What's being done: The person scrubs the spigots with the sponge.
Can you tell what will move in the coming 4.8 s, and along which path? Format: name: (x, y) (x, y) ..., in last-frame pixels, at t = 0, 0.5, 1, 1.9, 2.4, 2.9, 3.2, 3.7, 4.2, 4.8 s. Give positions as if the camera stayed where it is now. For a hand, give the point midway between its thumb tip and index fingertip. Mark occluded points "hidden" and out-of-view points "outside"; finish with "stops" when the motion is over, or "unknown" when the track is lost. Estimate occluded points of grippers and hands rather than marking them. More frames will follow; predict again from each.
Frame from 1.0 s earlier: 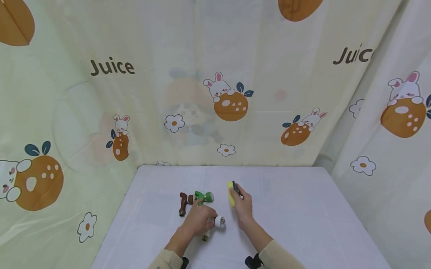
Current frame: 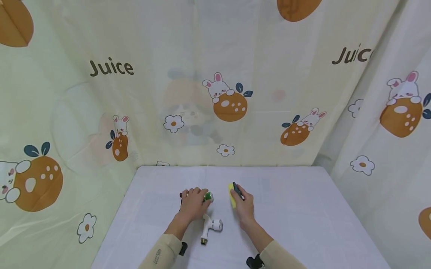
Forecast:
yellow and blue sponge: (234, 193) (234, 193) (233, 194) (228, 191) (223, 187) (221, 185) (222, 185) (222, 185) (228, 181) (232, 181)
green spigot: (205, 197) (207, 197) (210, 199) (212, 188) (213, 189) (213, 191) (214, 191) (213, 189) (216, 189) (218, 190)
left hand: (217, 194) (220, 196) (223, 200) (219, 182) (221, 180) (222, 182) (221, 180) (221, 176) (223, 178) (225, 181)
right hand: (241, 185) (241, 185) (240, 186) (235, 183) (228, 182) (227, 181) (227, 180) (229, 179) (231, 178) (237, 177)

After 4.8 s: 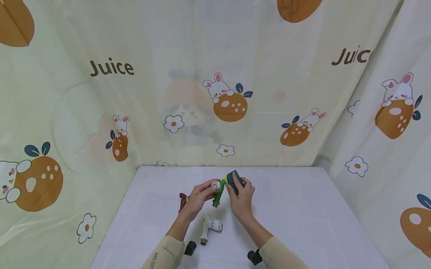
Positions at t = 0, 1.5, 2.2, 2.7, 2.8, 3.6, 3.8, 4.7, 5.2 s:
yellow and blue sponge: (232, 181) (221, 185) (224, 183) (224, 180) (225, 180) (231, 179) (234, 181) (220, 187) (221, 187)
green spigot: (218, 190) (213, 186) (216, 189) (216, 188) (217, 188) (219, 189) (216, 185) (208, 181) (209, 184)
left hand: (225, 182) (220, 176) (222, 178) (222, 178) (221, 178) (224, 181) (221, 179) (216, 175) (218, 179)
right hand: (237, 177) (225, 184) (228, 181) (229, 178) (229, 178) (237, 175) (240, 175) (227, 183) (227, 182)

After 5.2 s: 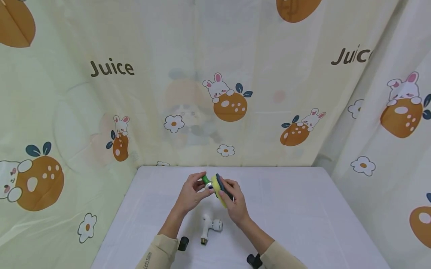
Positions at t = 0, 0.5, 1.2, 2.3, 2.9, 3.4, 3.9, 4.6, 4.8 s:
green spigot: (209, 184) (212, 189) (204, 181) (203, 186) (202, 192) (203, 194) (203, 188) (206, 180) (207, 181)
left hand: (218, 179) (220, 183) (211, 176) (214, 185) (214, 193) (215, 195) (213, 189) (215, 178) (216, 178)
right hand: (226, 182) (226, 183) (230, 183) (222, 190) (222, 194) (222, 194) (232, 183) (222, 189) (223, 189)

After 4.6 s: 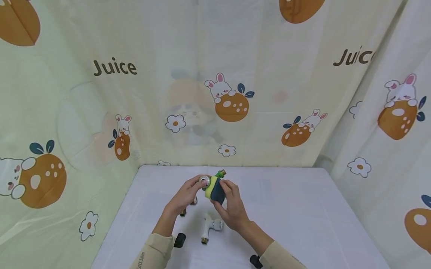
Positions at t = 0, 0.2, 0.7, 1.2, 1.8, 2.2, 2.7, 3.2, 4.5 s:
yellow and blue sponge: (215, 190) (217, 189) (218, 189) (221, 188) (222, 187) (225, 185) (228, 184) (221, 187) (220, 188)
right hand: (224, 189) (225, 188) (226, 187) (225, 187) (228, 187) (230, 183) (234, 180) (228, 185) (223, 187)

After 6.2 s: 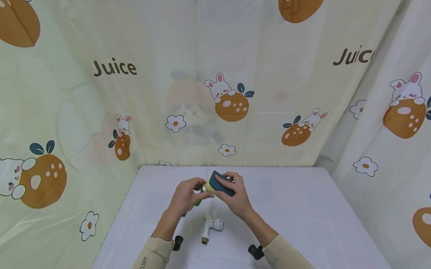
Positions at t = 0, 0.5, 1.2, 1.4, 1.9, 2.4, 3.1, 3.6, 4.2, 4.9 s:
yellow and blue sponge: (219, 183) (219, 184) (219, 181) (218, 182) (218, 184) (222, 186) (221, 190) (219, 182) (231, 180) (240, 186)
green spigot: (203, 192) (204, 193) (202, 193) (202, 194) (202, 195) (205, 189) (204, 186) (204, 189) (213, 196) (229, 226)
left hand: (218, 188) (219, 190) (220, 188) (220, 189) (220, 190) (216, 179) (213, 177) (218, 182) (227, 190) (246, 221)
right hand: (222, 182) (222, 184) (223, 182) (223, 184) (221, 185) (226, 182) (226, 183) (225, 180) (235, 176) (245, 181)

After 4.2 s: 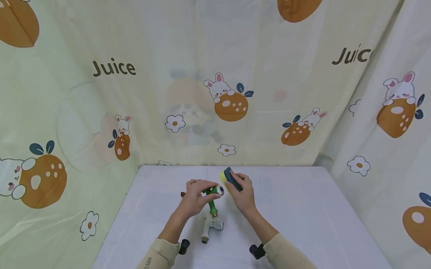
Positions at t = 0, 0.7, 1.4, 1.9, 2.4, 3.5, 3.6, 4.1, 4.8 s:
yellow and blue sponge: (230, 179) (240, 185) (239, 185) (239, 186) (238, 186) (215, 186) (214, 186) (218, 182) (214, 187)
green spigot: (213, 195) (229, 225) (226, 226) stops
brown spigot: (183, 195) (183, 195) (183, 195) (187, 198) (190, 199) (215, 195) (214, 196) (216, 200) (214, 196)
left hand: (227, 189) (246, 220) (242, 219) (209, 192) (200, 194) (214, 181) stops
right hand: (234, 175) (244, 180) (243, 180) (243, 181) (243, 182) (221, 186) (220, 186) (223, 181) (221, 187)

